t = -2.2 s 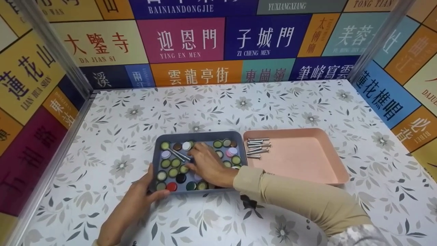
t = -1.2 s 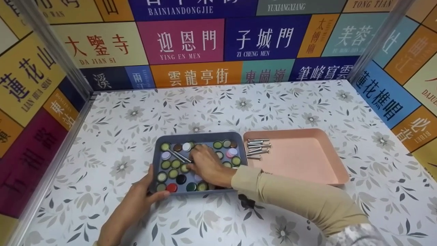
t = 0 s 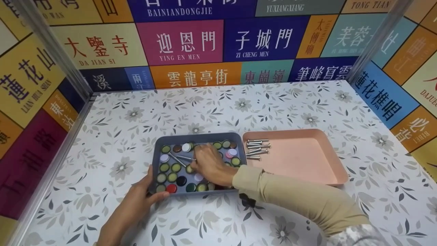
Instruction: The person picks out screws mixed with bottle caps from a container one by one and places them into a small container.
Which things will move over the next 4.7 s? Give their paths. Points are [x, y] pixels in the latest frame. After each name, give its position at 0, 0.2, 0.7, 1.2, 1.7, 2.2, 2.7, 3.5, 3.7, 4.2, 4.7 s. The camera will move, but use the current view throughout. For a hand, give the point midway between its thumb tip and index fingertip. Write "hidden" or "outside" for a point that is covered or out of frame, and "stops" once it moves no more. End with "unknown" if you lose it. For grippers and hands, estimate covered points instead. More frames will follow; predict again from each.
long silver screw: [185, 158] [187, 157] [198, 154] [203, 154] [212, 154] [223, 153] [234, 151] [249, 152] [254, 153] [257, 154] [259, 160]
right hand: [202, 158] [204, 157] [214, 151] [217, 150] [226, 149] [238, 149] [248, 148] [264, 150] [267, 151] [272, 151] [273, 156]

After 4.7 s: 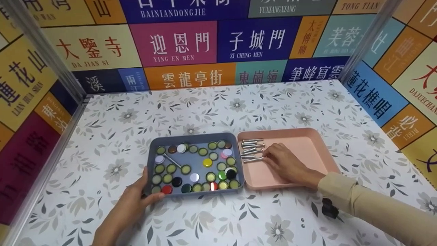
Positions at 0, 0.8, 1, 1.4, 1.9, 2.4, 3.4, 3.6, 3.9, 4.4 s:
right hand: [267, 156] [266, 154] [266, 154] [263, 153] [250, 153] [237, 153] [208, 158] [206, 158] [202, 160] [194, 163]

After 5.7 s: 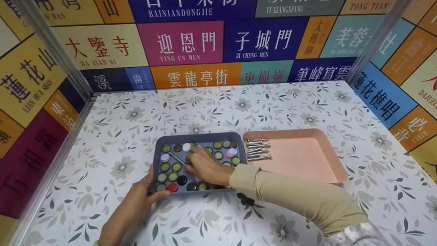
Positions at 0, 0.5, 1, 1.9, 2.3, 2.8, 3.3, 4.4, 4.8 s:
long silver screw: [178, 159] [177, 159] [177, 158] [176, 156] [177, 155] [185, 153] [196, 149] [218, 149] [229, 151]
right hand: [189, 162] [190, 162] [191, 162] [195, 160] [197, 155] [199, 150] [210, 146] [234, 144] [242, 146]

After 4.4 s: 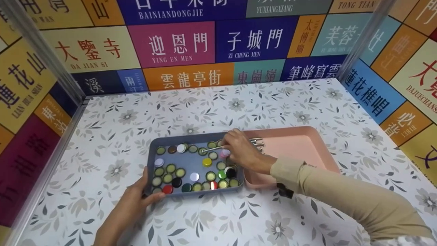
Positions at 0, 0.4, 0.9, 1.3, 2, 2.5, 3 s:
long silver screw: [212, 149] [222, 151] [237, 149] [247, 149] [254, 154] [253, 159] [253, 159]
right hand: [228, 144] [236, 146] [251, 144] [261, 146] [268, 150] [266, 154] [265, 155]

